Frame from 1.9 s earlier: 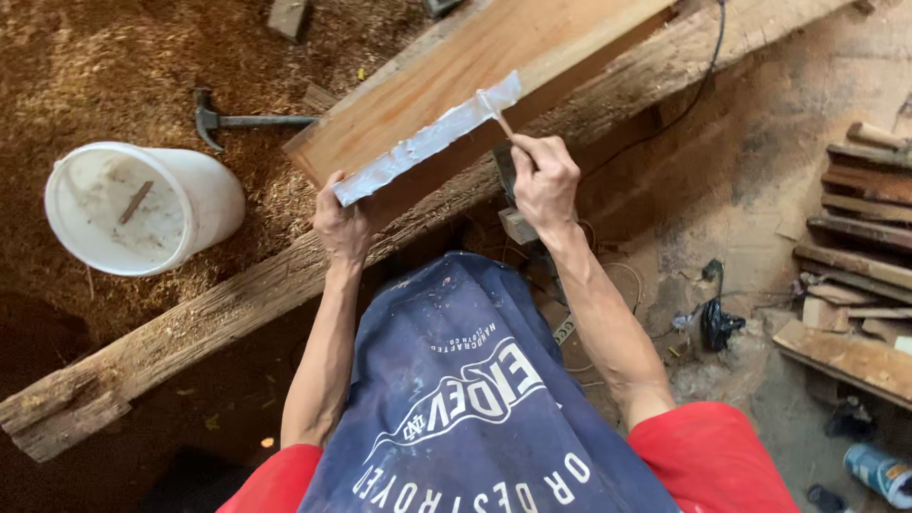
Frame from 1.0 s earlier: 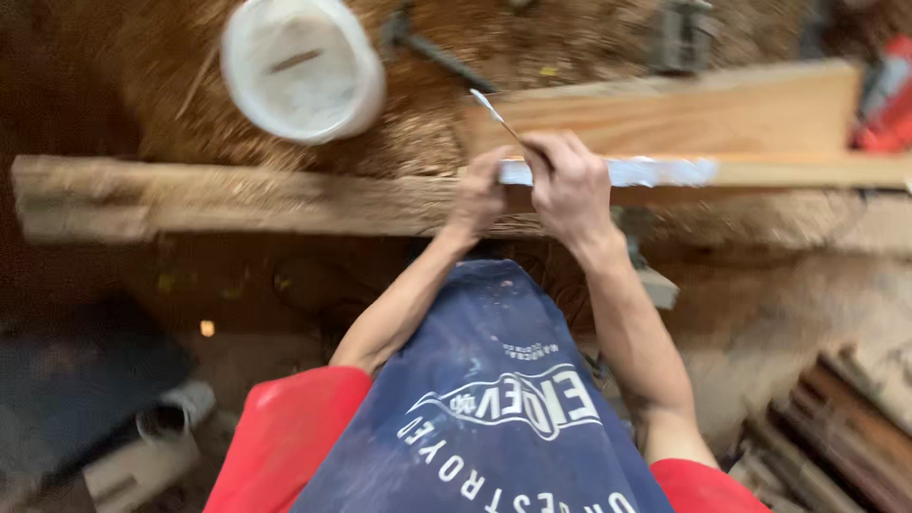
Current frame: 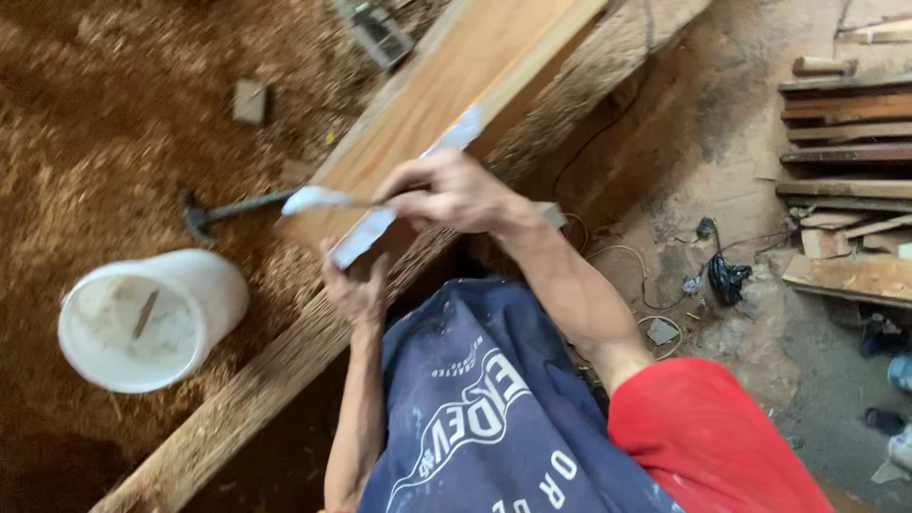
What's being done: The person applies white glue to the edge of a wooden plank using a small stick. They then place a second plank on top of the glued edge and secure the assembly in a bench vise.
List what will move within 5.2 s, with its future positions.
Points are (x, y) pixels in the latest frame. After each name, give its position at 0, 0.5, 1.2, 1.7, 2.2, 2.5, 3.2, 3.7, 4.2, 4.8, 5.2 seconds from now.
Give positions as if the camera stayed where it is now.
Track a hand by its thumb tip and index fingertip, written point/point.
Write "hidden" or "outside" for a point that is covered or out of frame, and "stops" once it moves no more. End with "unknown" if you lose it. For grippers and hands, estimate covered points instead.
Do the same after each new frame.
narrow wooden plank: (499, 103) (463, 121) (498, 117) (496, 105) (493, 79) (496, 72) (499, 69) (476, 91) (468, 133) (469, 143) (468, 150)
thin wooden glue stick: (342, 200) (611, 31) (563, 66) outside outside (593, 3) outside (605, 28) (567, 91) (546, 119) (524, 139)
left hand: (383, 254)/(329, 240) (348, 260)/(295, 263) (455, 244)/(441, 241) (500, 151)/(494, 125) (490, 81)/(476, 65) (496, 78)/(482, 61) (496, 71)/(482, 62) (464, 116)/(455, 79) (459, 143)/(456, 128) (461, 151)/(457, 125) (464, 161)/(454, 134)
right hand: (395, 206)/(384, 200) (620, 61)/(624, 53) (586, 88)/(585, 83) (618, 26)/(620, 19) (634, 14)/(634, 10) (610, 26)/(609, 24) (638, 1)/outside (618, 60)/(620, 51) (584, 112)/(590, 102) (569, 133)/(571, 122) (547, 160)/(546, 150)

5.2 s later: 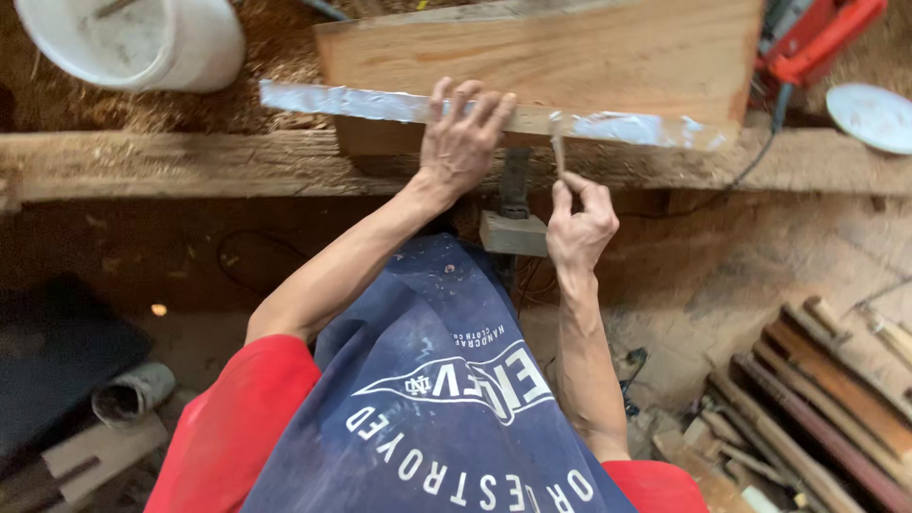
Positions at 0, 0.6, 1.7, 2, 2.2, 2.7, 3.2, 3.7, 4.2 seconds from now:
narrow wooden plank: (513, 123) (532, 93) (521, 138) (506, 122) (503, 120) (497, 131) (499, 133) (504, 127) (508, 127)
thin wooden glue stick: (559, 148) (147, 17) (640, 167) (668, 138) (681, 143) (720, 142) (698, 137) (639, 136) (575, 145)
left hand: (498, 126)/(508, 92) (311, 151)/(299, 140) (321, 124)/(302, 93) (316, 126)/(299, 99) (316, 133)/(297, 104) (318, 145)/(295, 115) stops
right hand: (562, 183)/(568, 174) (194, 27)/(192, 20) (611, 196)/(620, 187) (649, 171)/(660, 166) (660, 170)/(669, 164) (698, 174)/(704, 167) (682, 174)/(690, 164) (635, 170)/(639, 163) (569, 174)/(577, 167)

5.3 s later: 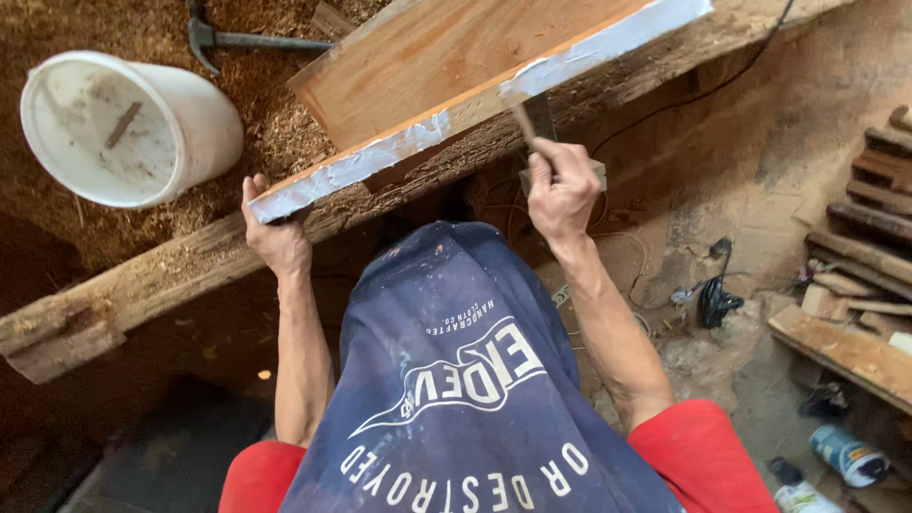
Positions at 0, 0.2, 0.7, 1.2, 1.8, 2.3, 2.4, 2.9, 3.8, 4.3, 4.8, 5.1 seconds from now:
narrow wooden plank: (473, 108) (473, 117) (466, 122) (459, 122) (440, 118) (472, 118) (472, 119) (463, 105) (452, 102) (442, 108) (452, 108) (457, 99)
thin wooden glue stick: (523, 121) (507, 136) (501, 146) (697, 48) (615, 91) (649, 16) (600, 45) (500, 98) (647, 46) (704, 15) (600, 78) (655, 27)
left hand: (300, 202)/(248, 177) (302, 205)/(245, 185) (298, 213)/(242, 197) (303, 214)/(249, 199) (296, 204)/(245, 192) (312, 211)/(267, 203) (315, 211)/(267, 201) (299, 198)/(259, 179) (282, 194)/(250, 177) (292, 192)/(246, 175) (297, 199)/(254, 180) (301, 198)/(260, 178)
right hand: (539, 152)/(539, 143) (533, 163)/(533, 149) (522, 173)/(522, 161) (687, 97)/(689, 88) (648, 116)/(644, 104) outside outside/(669, 18) (533, 127)/(532, 118) (633, 92)/(628, 98) (695, 67)/(703, 54) (613, 113)/(616, 105) (637, 76)/(634, 74)

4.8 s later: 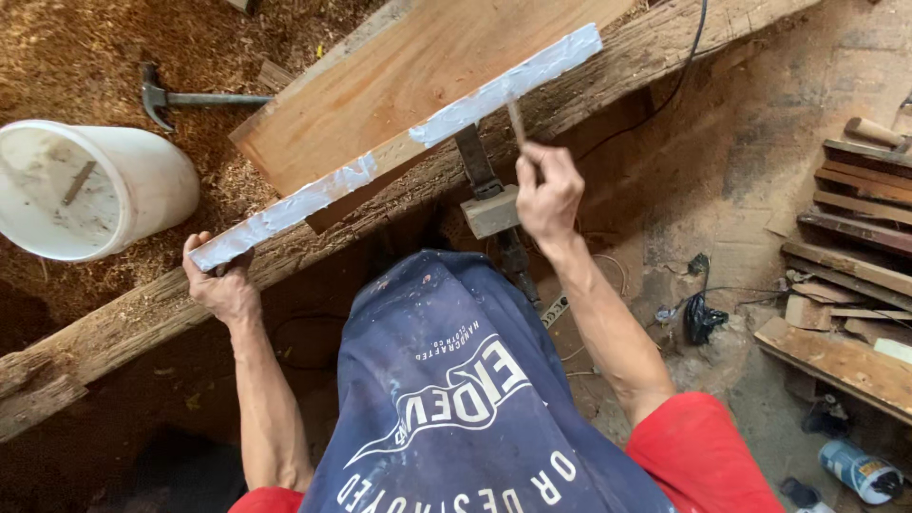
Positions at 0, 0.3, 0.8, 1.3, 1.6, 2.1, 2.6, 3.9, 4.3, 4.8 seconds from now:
narrow wooden plank: (395, 151) (398, 143) (404, 134) (400, 148) (389, 132) (365, 125) (398, 111) (448, 122) (450, 125) (430, 131)
thin wooden glue stick: (516, 120) (563, 69) (455, 142) (422, 105) (355, 174) (223, 194) (81, 215) (437, 161) (431, 162) (403, 174)
left hand: (244, 247)/(199, 232) (248, 246)/(205, 229) (251, 242)/(209, 227) (252, 245)/(207, 237) (258, 241)/(217, 233) (261, 221)/(247, 216) (269, 228)/(255, 223) (297, 240)/(260, 226) (299, 241)/(261, 228) (284, 242)/(250, 231)
right hand: (532, 150)/(535, 143) (552, 115)/(550, 113) (498, 140)/(492, 146) (454, 143)/(446, 134) (352, 223)/(349, 210) (91, 184)/(102, 179) (110, 218)/(107, 212) (441, 202)/(447, 191) (427, 208)/(431, 199) (402, 220)/(403, 212)

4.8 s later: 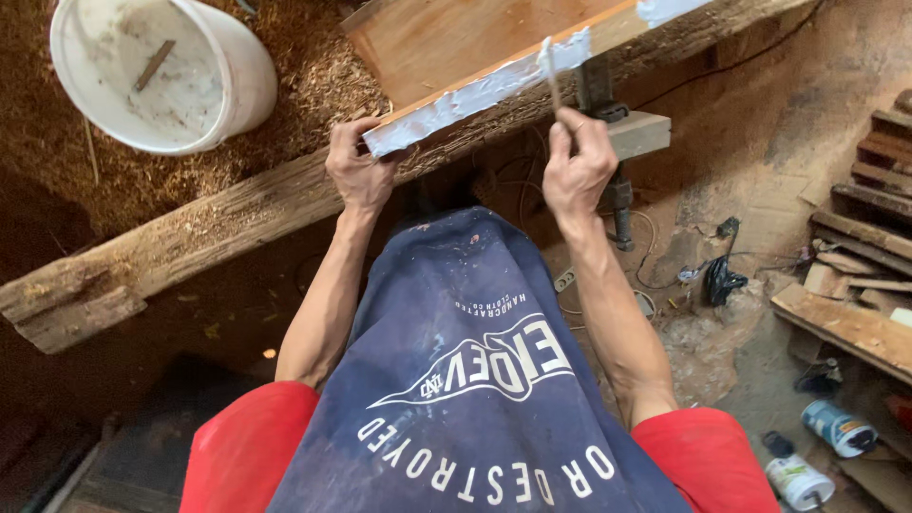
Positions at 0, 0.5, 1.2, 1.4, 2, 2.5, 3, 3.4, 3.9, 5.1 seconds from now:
narrow wooden plank: (613, 26) (609, 33) (606, 29) (617, 26) (598, 28) (612, 37) (625, 57) (633, 47) (642, 43) (608, 61)
thin wooden glue stick: (553, 78) (400, 159) (101, 99) (154, 80) (346, 13) stops
left hand: (409, 139)/(376, 120) (401, 135)/(372, 119) (372, 133)/(369, 110) (388, 145)/(377, 119) (397, 137)/(371, 114) (418, 159)/(394, 141) (418, 138)/(419, 139) (412, 123)/(425, 116) (412, 95)/(425, 86) (394, 97)/(406, 106)
right hand: (555, 127)/(558, 117) (445, 182)/(445, 169) (235, 124)/(229, 104) (149, 121)/(156, 40) (757, 38)/(792, 9) outside outside outside outside outside

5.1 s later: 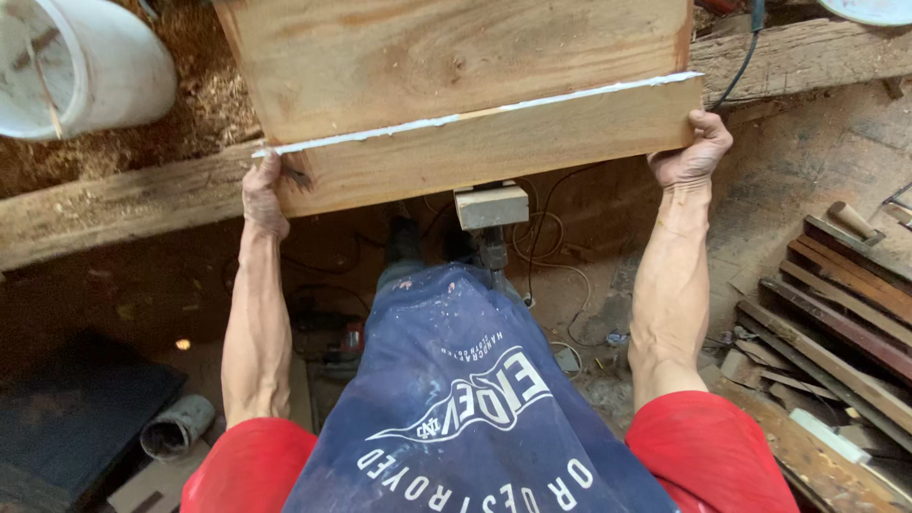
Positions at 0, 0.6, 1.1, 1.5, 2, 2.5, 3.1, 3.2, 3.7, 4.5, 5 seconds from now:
narrow wooden plank: (484, 145) (485, 147) (487, 143) (484, 140) (497, 103) (423, 46) (439, 67) (456, 56) (455, 71) (492, 77) (496, 87)
metal screw clamp with handle: (493, 249) (493, 249) (493, 249) (493, 249) (493, 249) (493, 249) (479, 221) (480, 216) (459, 232) (475, 220) (478, 223)
left hand: (271, 150)/(292, 158) (280, 143)/(305, 152) (270, 142)/(293, 146) (268, 146)/(287, 145) (260, 140)/(266, 131) (243, 75)/(260, 78) (247, 74)/(259, 90) (248, 81)/(263, 91) (258, 104)/(270, 107) (281, 103)/(296, 118) (288, 117)/(294, 126)
right hand: (699, 112)/(679, 90) (700, 106)/(679, 89) (706, 108)/(691, 91) (702, 107)/(687, 87) (755, 46)/(720, 23) (532, 275)/(502, 282) (505, 256)/(505, 245) (509, 254)/(518, 244) (444, 302)/(437, 275) (481, 132)/(477, 130) (493, 137)/(493, 131)

